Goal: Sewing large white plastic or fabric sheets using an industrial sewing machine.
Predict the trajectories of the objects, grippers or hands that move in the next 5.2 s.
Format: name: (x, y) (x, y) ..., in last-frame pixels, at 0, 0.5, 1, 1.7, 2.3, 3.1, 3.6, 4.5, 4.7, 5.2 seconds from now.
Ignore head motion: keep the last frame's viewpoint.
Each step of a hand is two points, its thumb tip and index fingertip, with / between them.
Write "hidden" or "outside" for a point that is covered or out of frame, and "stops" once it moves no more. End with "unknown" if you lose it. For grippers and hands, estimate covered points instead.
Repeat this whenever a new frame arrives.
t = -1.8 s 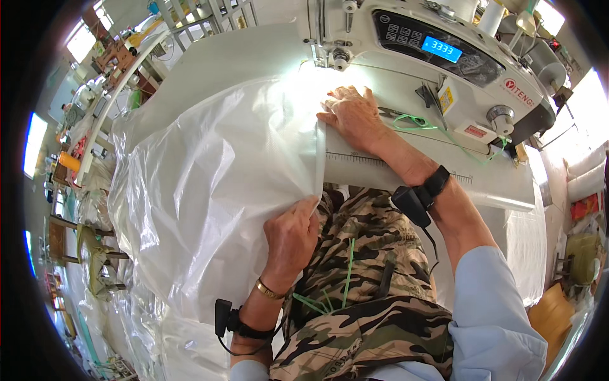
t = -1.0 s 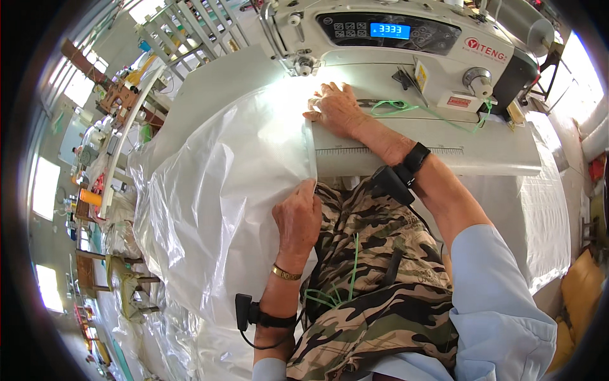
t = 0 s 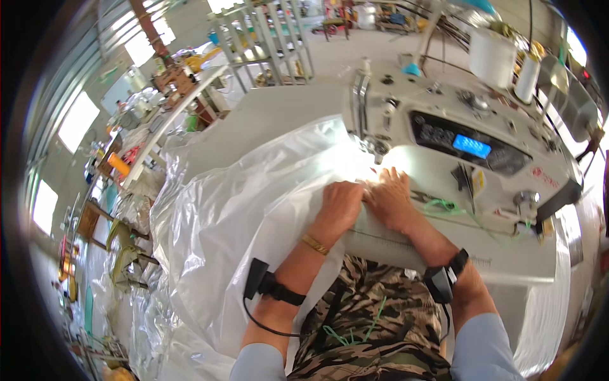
large translucent white plastic sheet: (249, 214) (240, 226) (254, 239) (291, 253) (293, 251) (294, 271) (289, 272) (278, 262) (278, 268) (272, 229)
left hand: (357, 192)/(355, 193) (331, 235)/(324, 210) (289, 221)/(289, 201) (304, 241)/(295, 214) (290, 292)/(290, 276) (323, 315)/(320, 313) (312, 306)/(308, 312) (327, 319)/(322, 321) (318, 318)/(314, 322) (264, 299)/(262, 291)
right hand: (364, 192)/(368, 187) (365, 190)/(370, 181) (324, 303)/(317, 297) (387, 318)/(391, 318) (324, 305)/(323, 308) (317, 357)/(331, 352) (361, 320)/(369, 311) (327, 355)/(330, 350) (323, 359)/(322, 353) (234, 295)/(231, 282)

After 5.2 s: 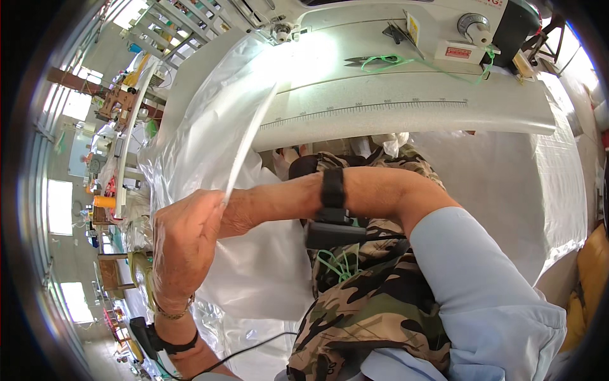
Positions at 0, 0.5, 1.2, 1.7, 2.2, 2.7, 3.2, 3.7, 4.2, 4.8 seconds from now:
large translucent white plastic sheet: (217, 152) (227, 185) (223, 190) (225, 190) (237, 181) (231, 164) (215, 155) (218, 156) (234, 180) (253, 177)
left hand: (217, 214)/(215, 209) (283, 228)/(282, 224) (281, 214)/(274, 211) (270, 215)/(268, 207) (306, 211)/(306, 201) (311, 185)/(308, 187) (296, 117)/(292, 121) (300, 95)/(293, 87) (255, 173)/(238, 152) (235, 171)/(230, 148)
right hand: (218, 239)/(214, 229) (290, 159)/(292, 151) (291, 151)/(293, 140) (292, 124)/(295, 106) (287, 93)/(287, 75) (297, 117)/(296, 81) (299, 106)/(291, 78) (309, 87)/(301, 79) (316, 182)/(302, 176) (385, 210)/(378, 200)

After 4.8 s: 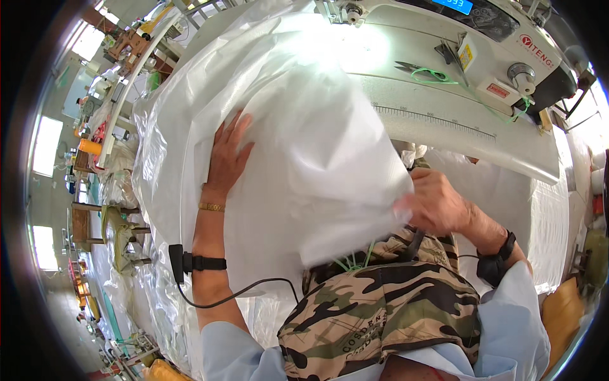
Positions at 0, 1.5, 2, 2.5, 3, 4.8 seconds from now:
large translucent white plastic sheet: (271, 152) (275, 186) (278, 190) (262, 204) (261, 202) (250, 195)
left hand: (245, 141)/(248, 116) (287, 268)/(283, 272) (251, 228)/(249, 231) (252, 262)/(239, 259) (298, 261)/(291, 255) (294, 255)/(299, 253)
right hand: (404, 218)/(401, 207) (324, 267)/(319, 269) (321, 292)/(321, 292) (319, 301)/(319, 295) (301, 305)/(305, 298) (307, 322)/(302, 312)

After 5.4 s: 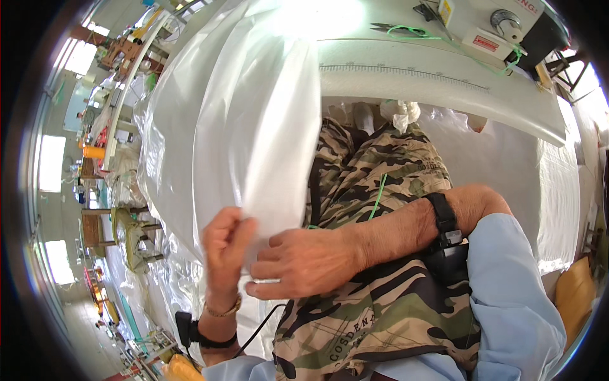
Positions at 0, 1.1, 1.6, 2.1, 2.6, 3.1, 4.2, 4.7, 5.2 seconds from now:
large translucent white plastic sheet: (236, 133) (229, 137) (233, 172) (233, 183) (224, 171) (206, 139) (210, 118) (218, 114) (225, 104)
left hand: (244, 219)/(245, 222) (294, 224)/(293, 223) (298, 225)/(304, 234) (305, 228)/(283, 207) (288, 229)/(276, 210) (284, 227)/(279, 206) (268, 226)/(265, 218) (285, 230)/(289, 220) (307, 222)/(310, 214)
right hand: (282, 284)/(267, 272) (322, 182)/(317, 176) (313, 202)/(302, 202) (313, 214)/(309, 212) (286, 207)/(296, 193) (289, 186)/(298, 162) (304, 83)/(313, 66) (305, 54)/(308, 40) (308, 60)/(319, 39)

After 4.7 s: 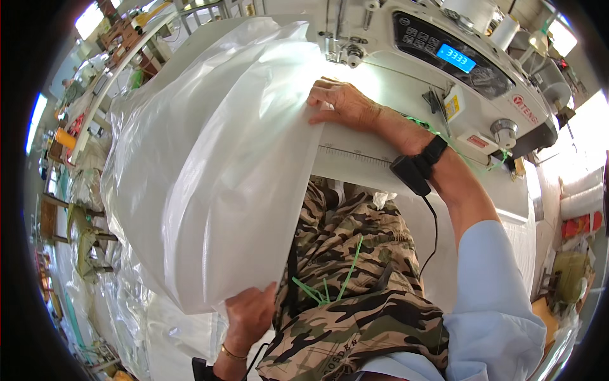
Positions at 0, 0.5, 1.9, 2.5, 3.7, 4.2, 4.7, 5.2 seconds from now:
large translucent white plastic sheet: (214, 167) (222, 156) (196, 150) (177, 131) (215, 154) (214, 137) (211, 133) (214, 144)
left hand: (269, 295)/(274, 287) (290, 289)/(294, 283) (290, 265)/(297, 251) (226, 249)/(234, 233) (296, 259)/(298, 256) (298, 204)/(293, 208) (318, 137)/(312, 139) (314, 150)/(311, 146)
right hand: (312, 121)/(318, 105) (313, 128)/(326, 105) (278, 183)/(280, 172) (263, 165)/(263, 152) (316, 127)/(326, 108) (316, 130)/(326, 105) (327, 123)/(326, 106) (330, 113)/(328, 104)

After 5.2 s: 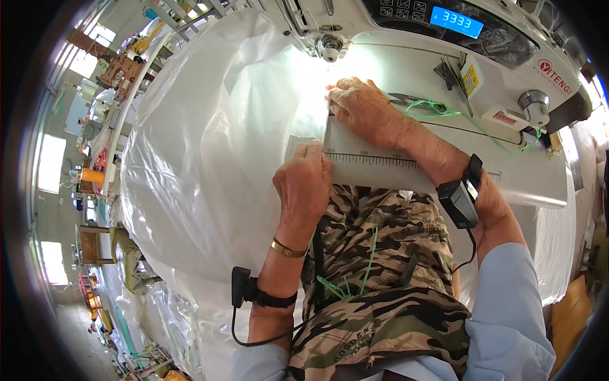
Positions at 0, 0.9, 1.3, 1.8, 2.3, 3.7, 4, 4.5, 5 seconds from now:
large translucent white plastic sheet: (221, 167) (220, 151) (222, 142) (216, 143) (216, 147) (222, 242) stops
left hand: (320, 155)/(317, 151) (320, 129)/(317, 130) (314, 112)/(312, 113) (311, 101)/(310, 99) (310, 117)/(308, 115) (337, 211)/(330, 187) (306, 271)/(308, 257) (317, 320)/(317, 311) (320, 340)/(322, 334)
right hand: (333, 109)/(331, 99) (332, 110)/(332, 110) (323, 119)/(322, 112) (333, 74)/(336, 68) (333, 61)/(338, 62) (368, 151)/(361, 118) (377, 160)/(370, 130) (415, 208)/(407, 192) (466, 338)/(466, 336)

